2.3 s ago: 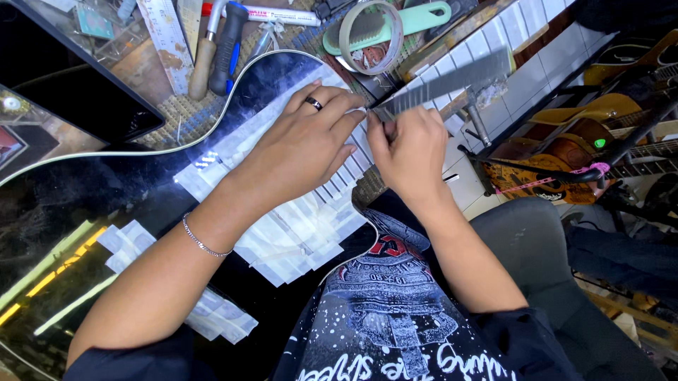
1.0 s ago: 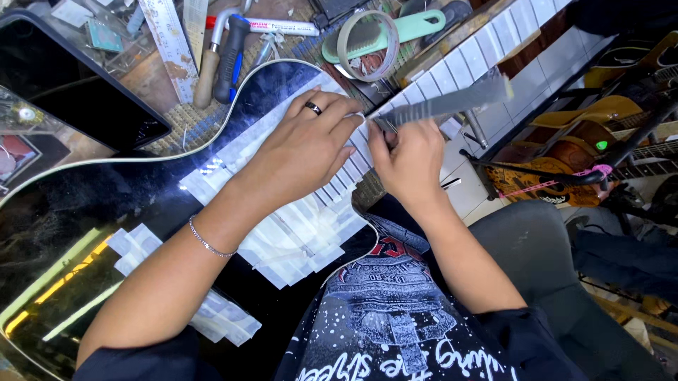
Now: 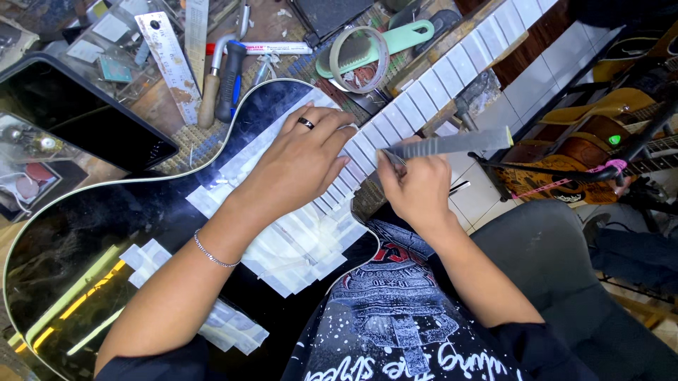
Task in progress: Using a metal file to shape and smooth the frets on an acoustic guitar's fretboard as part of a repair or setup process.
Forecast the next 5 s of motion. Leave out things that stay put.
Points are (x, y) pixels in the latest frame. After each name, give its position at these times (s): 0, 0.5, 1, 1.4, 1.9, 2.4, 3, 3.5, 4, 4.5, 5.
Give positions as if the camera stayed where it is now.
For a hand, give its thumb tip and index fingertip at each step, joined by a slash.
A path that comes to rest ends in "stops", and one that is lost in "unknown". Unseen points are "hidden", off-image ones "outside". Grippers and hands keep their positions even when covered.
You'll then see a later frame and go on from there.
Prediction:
long flat grey abrasive file strip: (450, 144) (447, 151) (450, 148) (449, 163) (432, 119) (443, 139) (424, 104) (435, 118) (452, 155) (471, 183) (454, 177)
right hand: (377, 151)/(395, 172) (380, 151)/(394, 168) (379, 151)/(392, 170) (379, 157)/(392, 169) (372, 141)/(383, 158) (374, 144)/(397, 182) (363, 138)/(380, 151) (360, 140)/(381, 160) (384, 156)/(390, 168) (395, 162)/(393, 164) (386, 161)/(388, 166)

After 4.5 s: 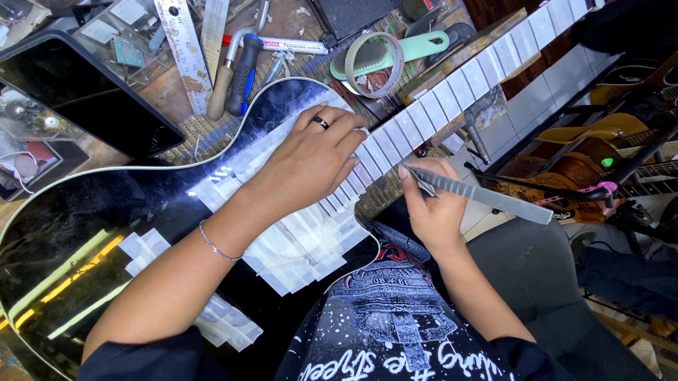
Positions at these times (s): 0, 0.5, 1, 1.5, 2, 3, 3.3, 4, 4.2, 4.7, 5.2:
long flat grey abrasive file strip: (477, 194) (460, 186) (457, 170) (457, 172) (458, 173) (448, 159) (450, 163) (463, 194) (453, 175) (445, 141) (438, 133)
right hand: (403, 167)/(401, 169) (393, 165)/(395, 170) (392, 154)/(397, 183) (386, 155)/(398, 182) (389, 159)/(397, 177) (380, 155)/(394, 168) (387, 148)/(392, 169) (394, 164)/(393, 167) (385, 151)/(382, 152) (375, 140)/(388, 173) (373, 138)/(385, 173)

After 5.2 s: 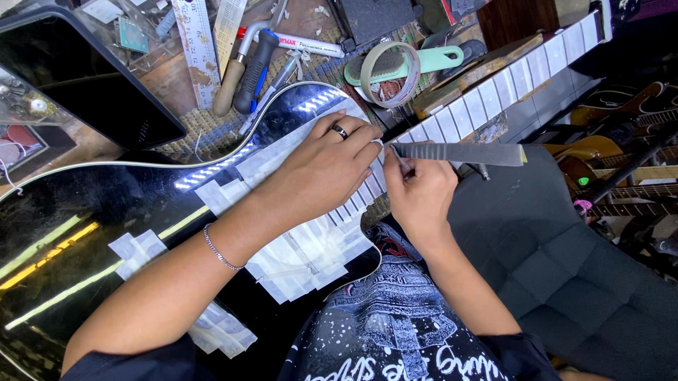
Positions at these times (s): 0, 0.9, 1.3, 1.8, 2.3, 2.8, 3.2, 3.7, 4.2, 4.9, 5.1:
long flat grey abrasive file strip: (458, 152) (490, 188) (471, 213) (471, 213) (470, 206) (465, 197) (445, 185) (458, 210) (425, 159) (426, 169) (441, 201)
right hand: (391, 151)/(399, 187) (415, 158)/(411, 164) (407, 181)/(406, 180) (406, 181)/(407, 182) (409, 178)/(406, 177) (407, 172)/(403, 172) (398, 160)/(394, 161) (407, 175)/(400, 174) (399, 149)/(390, 146) (399, 156)/(393, 153) (407, 172)/(399, 171)

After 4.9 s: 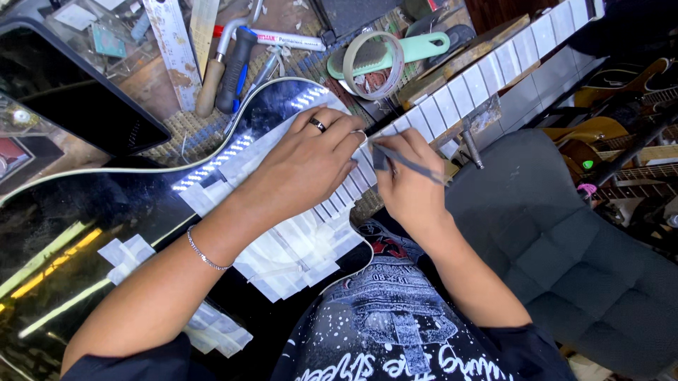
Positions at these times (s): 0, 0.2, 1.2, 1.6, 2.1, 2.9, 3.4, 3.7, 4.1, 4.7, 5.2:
long flat grey abrasive file strip: (409, 163) (425, 194) (432, 195) (423, 184) (405, 161) (436, 213) (462, 200) (453, 202) (442, 196) (434, 190) (453, 195)
right hand: (382, 151)/(375, 149) (389, 166)/(383, 166) (389, 168)/(383, 166) (387, 161)/(380, 160) (383, 148)/(375, 148) (398, 179)/(388, 179) (395, 176)/(389, 174) (397, 172)/(389, 172) (393, 167)/(387, 169) (390, 162)/(383, 163) (399, 169)/(389, 167)

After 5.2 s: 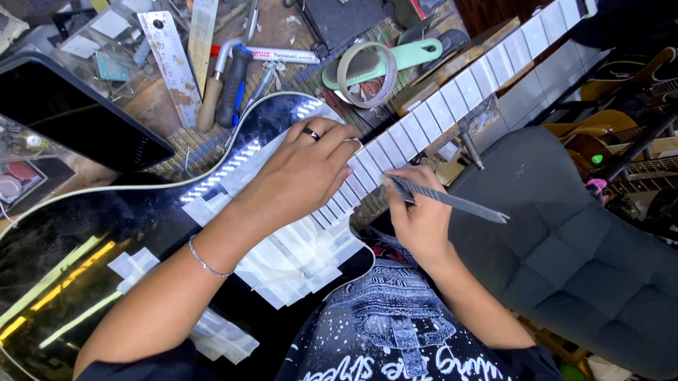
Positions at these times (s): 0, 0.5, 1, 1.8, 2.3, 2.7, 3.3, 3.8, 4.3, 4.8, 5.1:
long flat grey abrasive file strip: (448, 199) (408, 189) (415, 182) (389, 200) (414, 213) (460, 200) (459, 170) (459, 170) (460, 167) (455, 149) (452, 148)
right hand: (393, 176)/(383, 174) (377, 169)/(373, 164) (377, 166)/(373, 163) (375, 182)/(371, 166) (395, 195)/(386, 191) (391, 184)/(387, 182) (391, 181)/(395, 187) (383, 180)/(393, 201) (387, 177)/(396, 205) (380, 163)/(391, 194) (375, 163)/(386, 191)

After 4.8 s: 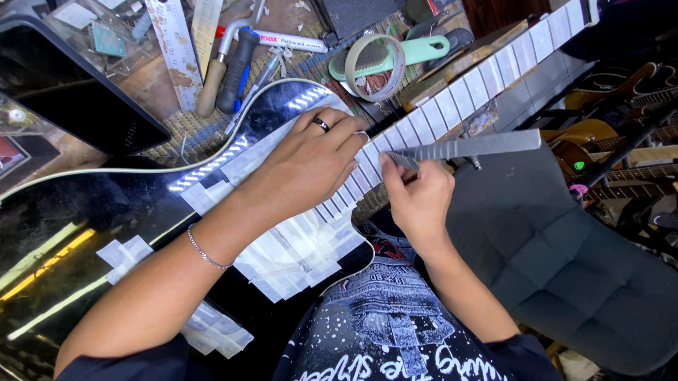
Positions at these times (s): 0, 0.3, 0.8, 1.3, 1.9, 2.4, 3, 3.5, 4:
long flat grey abrasive file strip: (466, 147) (464, 146) (462, 147) (461, 141) (442, 151) (440, 146) (471, 179) (460, 201) (450, 194)
right hand: (389, 158)/(398, 190) (385, 157)/(395, 187) (385, 157)/(398, 184) (383, 157)/(398, 184) (378, 144)/(392, 181) (379, 148)/(389, 174) (393, 173)/(399, 180) (396, 175)/(394, 176) (393, 175)/(390, 174)

